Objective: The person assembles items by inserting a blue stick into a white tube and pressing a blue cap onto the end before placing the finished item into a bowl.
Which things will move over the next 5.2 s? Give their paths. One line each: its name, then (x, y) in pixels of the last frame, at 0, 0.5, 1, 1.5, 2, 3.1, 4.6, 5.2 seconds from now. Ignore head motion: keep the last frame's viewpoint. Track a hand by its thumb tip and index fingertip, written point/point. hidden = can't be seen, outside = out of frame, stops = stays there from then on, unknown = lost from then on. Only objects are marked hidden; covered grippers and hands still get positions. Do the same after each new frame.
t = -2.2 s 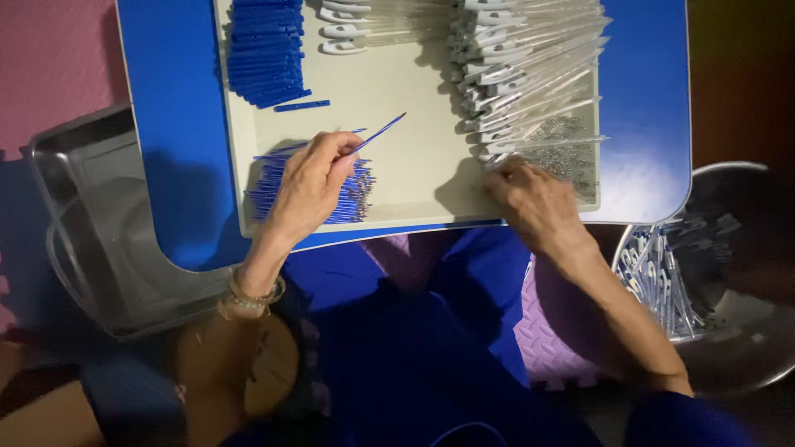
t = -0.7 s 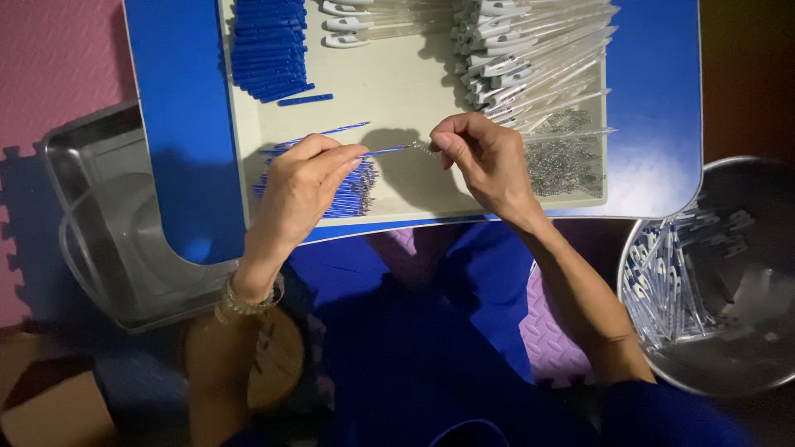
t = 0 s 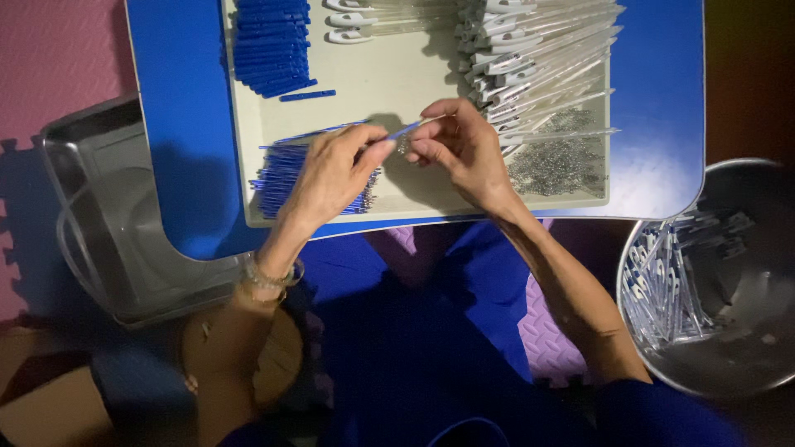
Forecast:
thin blue ink refill: (400, 133) (404, 133) (390, 114) (389, 121) (399, 135) (389, 159) (221, 73) hidden
small metal spring: (404, 145) (407, 137) (410, 128) (428, 122) (437, 124) hidden hidden hidden
clear pen barrel with white clip: (385, 32) (385, 32) (385, 32) (385, 32) (385, 32) (385, 32) (356, 113) (281, 104)
left hand: (391, 141)/(389, 136) (406, 138)/(415, 126) (412, 137)/(412, 122) (400, 141)/(402, 129) (394, 139)/(407, 127) (399, 166)/(402, 109) (281, 88)/(282, 73) (277, 95)/(269, 69)
right hand: (415, 145)/(420, 116) (413, 143)/(420, 130) (417, 140)/(420, 127) (439, 126)/(439, 126) (451, 119)/(448, 121) (401, 171)/(398, 168) (363, 118)/(365, 103) (315, 87)/(307, 78)

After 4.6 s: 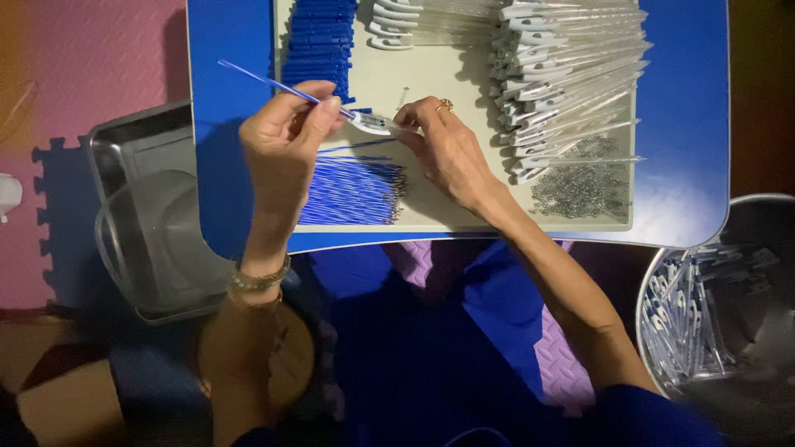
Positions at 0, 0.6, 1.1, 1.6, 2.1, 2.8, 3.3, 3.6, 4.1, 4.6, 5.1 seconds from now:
small metal spring: (402, 97) (402, 97) (402, 97) (402, 97) (402, 97) (402, 97) (402, 97) (402, 97) (402, 97) (402, 97) (406, 120)
clear pen barrel with white clip: (395, 129) (333, 117) (334, 136) (363, 163) (364, 164) (375, 164) (421, 156) (487, 203) hidden hidden hidden
blue plastic pen plunger: hidden (342, 103) (404, 88) (437, 115) (432, 124) (428, 133) (446, 135) (517, 181) hidden hidden hidden
left hand: (334, 103)/(336, 89) (329, 109)/(323, 85) (349, 138)/(348, 107) (387, 162)/(389, 133) (394, 165)/(395, 149) (403, 164)/(408, 144) (428, 176)/(438, 144) (485, 211)/(496, 199) (396, 145)/(400, 124) (367, 140)/(361, 138) (363, 143)/(372, 126)
right hand: (400, 134)/(404, 120) (362, 104)/(353, 95) (392, 105)/(392, 106) (416, 129)/(422, 121) (431, 125)/(421, 117) (417, 143)/(431, 103) (433, 161)/(444, 107) (519, 197)/(486, 172) (752, 278)/(757, 285) (501, 149)/(492, 129) (414, 122)/(416, 121)

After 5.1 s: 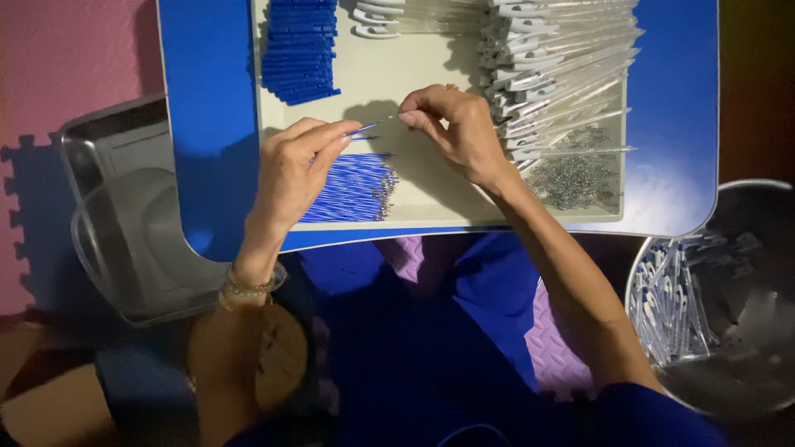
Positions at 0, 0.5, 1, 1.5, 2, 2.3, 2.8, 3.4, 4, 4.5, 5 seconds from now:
small metal spring: (391, 118) (388, 149) hidden hidden hidden hidden hidden hidden hidden hidden hidden
thin blue ink refill: (352, 132) (367, 154) (338, 146) (294, 126) (290, 107) (287, 94) (255, 99) hidden hidden hidden hidden
clear pen barrel with white clip: (412, 29) (412, 29) (409, 32) (396, 112) (383, 140) (371, 136) (317, 119) (298, 147) (363, 164) (366, 174) (364, 176)
blue plastic pen plunger: hidden hidden hidden hidden hidden hidden hidden (350, 102) (436, 94) (431, 113) (420, 123)
left hand: (348, 139)/(358, 122) (360, 155)/(377, 144) (339, 156)/(347, 139) (296, 124)/(302, 111) (334, 106)/(305, 164) (306, 91)/(245, 25) (310, 102)/(226, 53) (281, 102)/(291, 81) (383, 159)/(383, 123) (389, 169)/(397, 131) (383, 171)/(393, 139)
right hand: (401, 117)/(403, 115) (394, 148)/(398, 144) (420, 45)/(403, 25) (398, 114)/(392, 99) (379, 143)/(378, 129) (374, 140)/(375, 126) (333, 126)/(332, 115) (380, 106)/(374, 99) (409, 114)/(425, 100) (403, 133)/(412, 132) (425, 118)/(418, 110)

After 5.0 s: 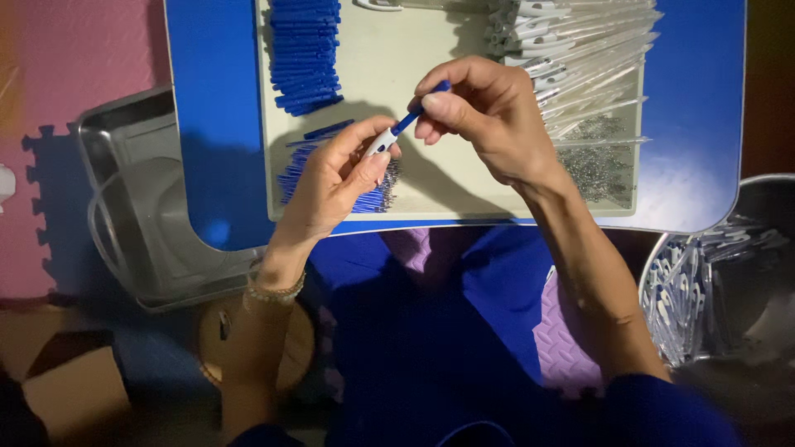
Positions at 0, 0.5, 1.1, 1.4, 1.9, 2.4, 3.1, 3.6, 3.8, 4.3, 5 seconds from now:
clear pen barrel with white clip: (363, 163) (374, 186) (371, 187) (378, 183) (389, 179) (402, 179) (407, 175) (398, 176) (402, 173) (417, 163) (442, 154)
blue plastic pen plunger: (421, 108) (428, 116) (427, 122) (431, 123) (415, 131) (435, 127) (438, 124) (426, 125) (432, 119) (446, 124) (458, 139)
left hand: (384, 158)/(395, 125) (388, 162)/(413, 147) (388, 162)/(413, 163) (394, 157)/(419, 158) (400, 144)/(419, 126) (414, 144)/(433, 136) (416, 145)/(438, 148) (409, 140)/(425, 140) (413, 137)/(429, 143) (429, 141)/(443, 148) (448, 151)/(461, 135)
right hand: (426, 103)/(420, 95) (428, 113)/(421, 110) (424, 121)/(416, 122) (422, 123)/(424, 123) (425, 129)/(411, 111) (443, 123)/(432, 123) (446, 117)/(429, 118) (427, 129)/(432, 125) (429, 123)/(433, 109) (454, 122)/(450, 128) (442, 150)/(447, 130)

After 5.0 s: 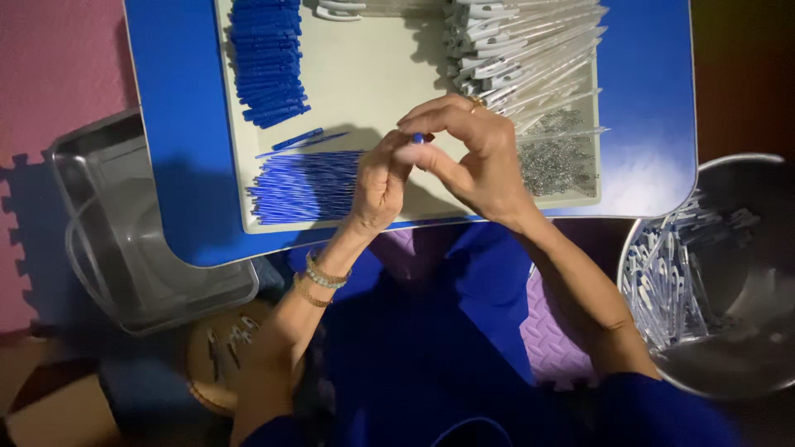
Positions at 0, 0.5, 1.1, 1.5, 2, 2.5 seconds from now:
clear pen barrel with white clip: (405, 155) (406, 179) (400, 173) (402, 176) (399, 180) (396, 181)
blue plastic pen plunger: (416, 139) (423, 131) (428, 129) (445, 122) (448, 119) (442, 123)
left hand: (410, 152)/(423, 136) (401, 154)/(428, 164) (404, 150)/(424, 157) (409, 169)/(430, 137) (402, 171)/(423, 133) (399, 168)/(422, 132)
right hand: (398, 151)/(401, 131) (427, 116)/(404, 126) (418, 128)/(418, 113) (462, 75)/(466, 88) (438, 111)/(459, 107) (437, 119)/(442, 105)

